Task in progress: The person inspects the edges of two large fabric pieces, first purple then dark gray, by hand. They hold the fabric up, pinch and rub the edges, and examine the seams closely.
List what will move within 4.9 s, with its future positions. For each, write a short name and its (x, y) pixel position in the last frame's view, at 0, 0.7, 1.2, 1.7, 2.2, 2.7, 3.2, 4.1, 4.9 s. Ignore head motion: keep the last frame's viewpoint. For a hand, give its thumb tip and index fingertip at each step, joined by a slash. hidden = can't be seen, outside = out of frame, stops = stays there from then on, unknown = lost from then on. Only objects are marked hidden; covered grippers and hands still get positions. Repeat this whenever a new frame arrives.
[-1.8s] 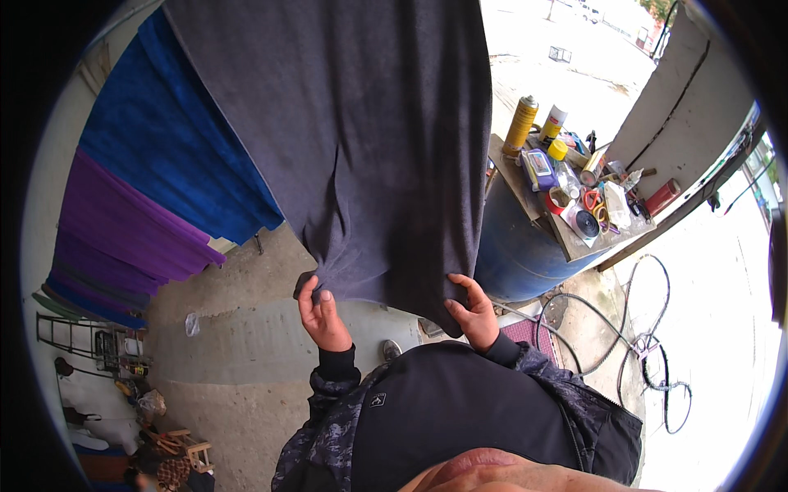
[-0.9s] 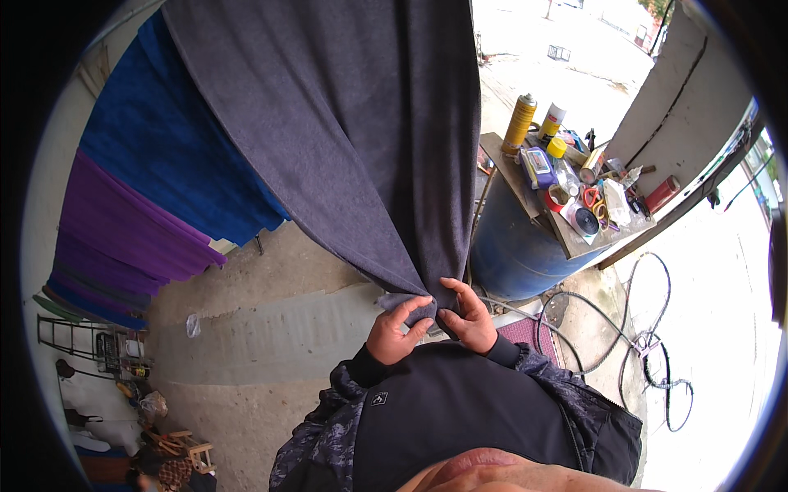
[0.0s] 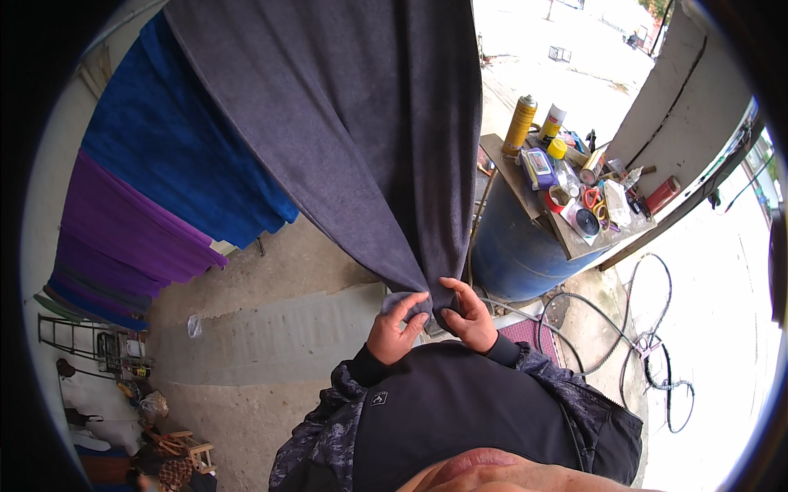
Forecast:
left hand: (425, 316)/(424, 296) (429, 319)/(426, 300) (427, 319)/(428, 305) (431, 323)/(432, 309) (434, 328)/(431, 320) (442, 338)/(434, 323) (437, 329)/(423, 315) (431, 321)/(420, 316) (429, 317)/(429, 312)
right hand: (443, 314)/(441, 279) (442, 313)/(445, 280) (445, 308)/(448, 284) (443, 314)/(439, 289) (440, 315)/(440, 290) (443, 315)/(434, 309) (442, 320)/(430, 317) (442, 318)/(438, 300) (429, 335)/(443, 319)

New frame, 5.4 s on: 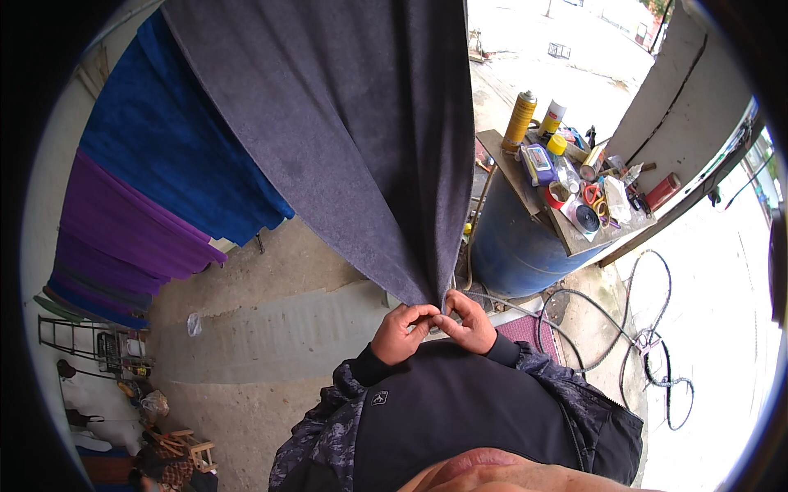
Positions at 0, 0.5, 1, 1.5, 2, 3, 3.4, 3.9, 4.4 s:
left hand: (433, 322)/(435, 311) (434, 326)/(436, 312) (439, 332)/(436, 317) (438, 332)/(434, 319) (428, 323)/(427, 314) (428, 321)/(430, 307) (427, 317)/(428, 298) stops
right hand: (433, 323)/(448, 318) (435, 321)/(451, 318) (441, 322)/(447, 320) (451, 326)/(434, 314) (449, 325)/(434, 310) (440, 322)/(445, 317) (437, 319)/(444, 315) stops

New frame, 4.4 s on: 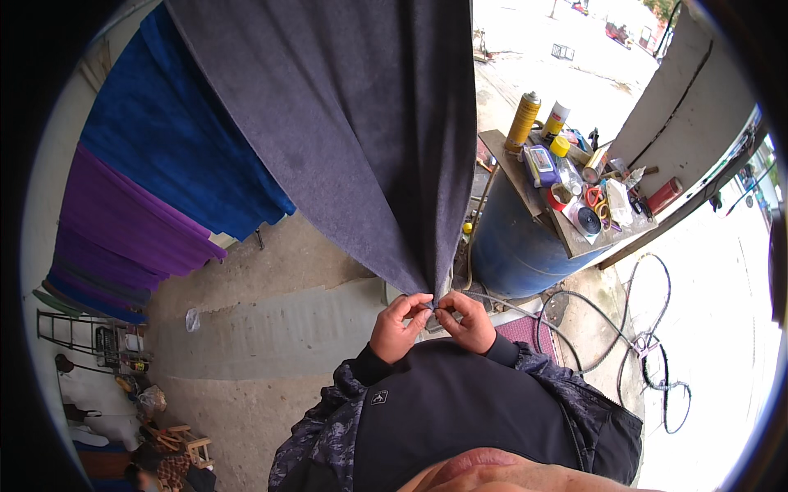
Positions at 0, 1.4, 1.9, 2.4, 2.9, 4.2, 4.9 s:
large dark gray towel: (352, 133) (358, 129) (364, 135) (364, 139) (349, 184) (355, 174) (324, 139)
left hand: (427, 313)/(428, 298) (451, 346)/(432, 335) (459, 355)/(448, 353) (453, 386)/(448, 373) (414, 381)/(417, 345) (432, 386)/(428, 360) (378, 371)/(373, 381)
right hand: (438, 314)/(441, 309) (449, 334)/(453, 344) (461, 324)/(460, 319) (432, 352)/(431, 353) (409, 394)/(409, 387) (442, 404)/(448, 402) (419, 322)/(413, 296)

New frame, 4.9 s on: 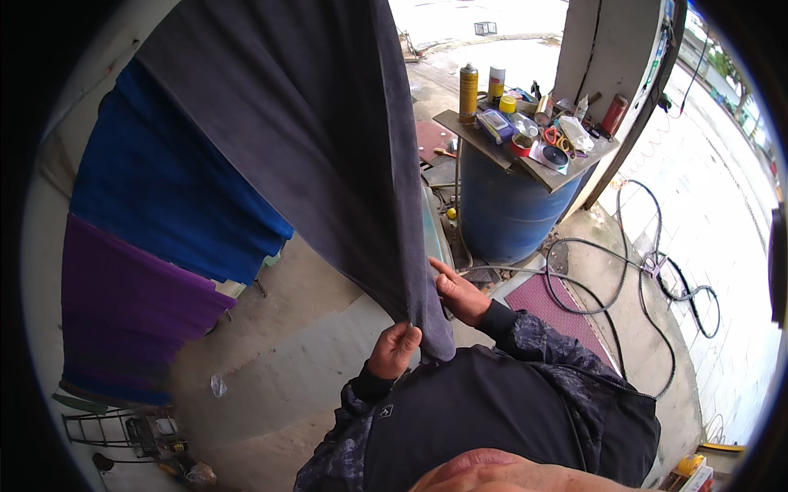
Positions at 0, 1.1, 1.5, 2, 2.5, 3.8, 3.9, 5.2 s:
large dark gray towel: (310, 141) (327, 101) (312, 88) (319, 81) (327, 78) (369, 108) (368, 107) (377, 162)
left hand: (418, 328)/(416, 344) (458, 254)/(443, 247) (456, 244)/(439, 243) (473, 270)/(471, 254) (472, 261)/(469, 238) (446, 251)/(453, 232) (447, 251)/(452, 233) (376, 278)/(372, 259)
right hand: (440, 274)/(425, 264) (481, 275)/(469, 266) (478, 255)/(475, 232) (460, 252)/(452, 237) (486, 241)/(481, 242) (499, 228)/(519, 200) (490, 236)/(513, 198) (498, 230)/(480, 210)

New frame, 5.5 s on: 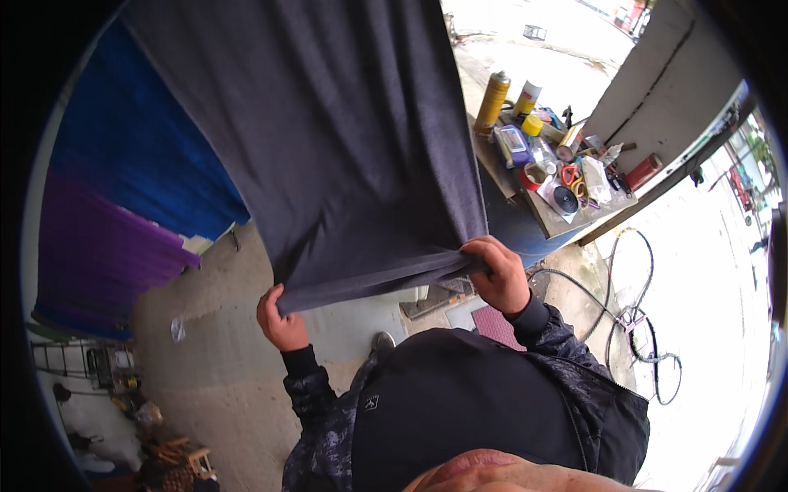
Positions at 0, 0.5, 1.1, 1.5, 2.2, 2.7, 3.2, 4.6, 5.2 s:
large dark gray towel: (335, 141) (325, 89) (363, 75) (363, 84) (350, 83) (364, 93) (366, 95) (366, 76) (361, 78)
left hand: (283, 307)/(279, 289) (234, 292)/(230, 272) (395, 288)/(405, 291) (387, 284)/(389, 280) (401, 298)/(410, 294) (414, 317)/(416, 306) (429, 311)/(405, 290) (431, 308)/(421, 297) (428, 310)/(416, 295)
right hand: (478, 272)/(467, 248) (492, 263)/(487, 245) (431, 313)/(432, 303) (448, 315)/(447, 301) (437, 325)/(434, 322) (444, 348)/(444, 346) (439, 354)/(447, 290) (427, 312)/(435, 303) (431, 320)/(442, 314)

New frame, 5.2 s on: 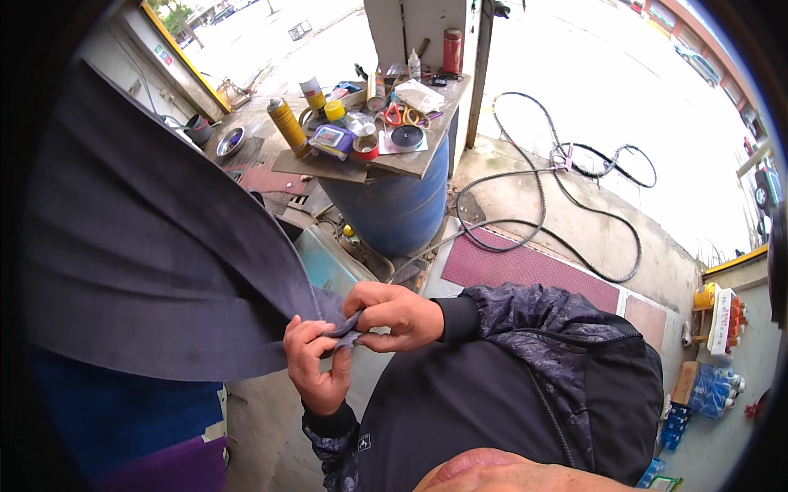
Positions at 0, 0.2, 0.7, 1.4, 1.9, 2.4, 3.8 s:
large dark gray towel: (154, 246) (169, 267) (179, 304) (184, 308) (179, 303) (149, 277) (157, 286)
left hand: (352, 342)/(334, 340) (363, 338)/(341, 334) (348, 335)/(329, 337) (368, 343)/(335, 336) (355, 341)/(340, 339) (355, 340)/(348, 335) (365, 353)/(354, 348)
right hand: (364, 345)/(365, 335) (367, 339)/(369, 330) (363, 335)/(362, 327) (364, 336)/(366, 325) (369, 332)/(364, 322) (369, 340)/(364, 332) (364, 333)/(354, 319)

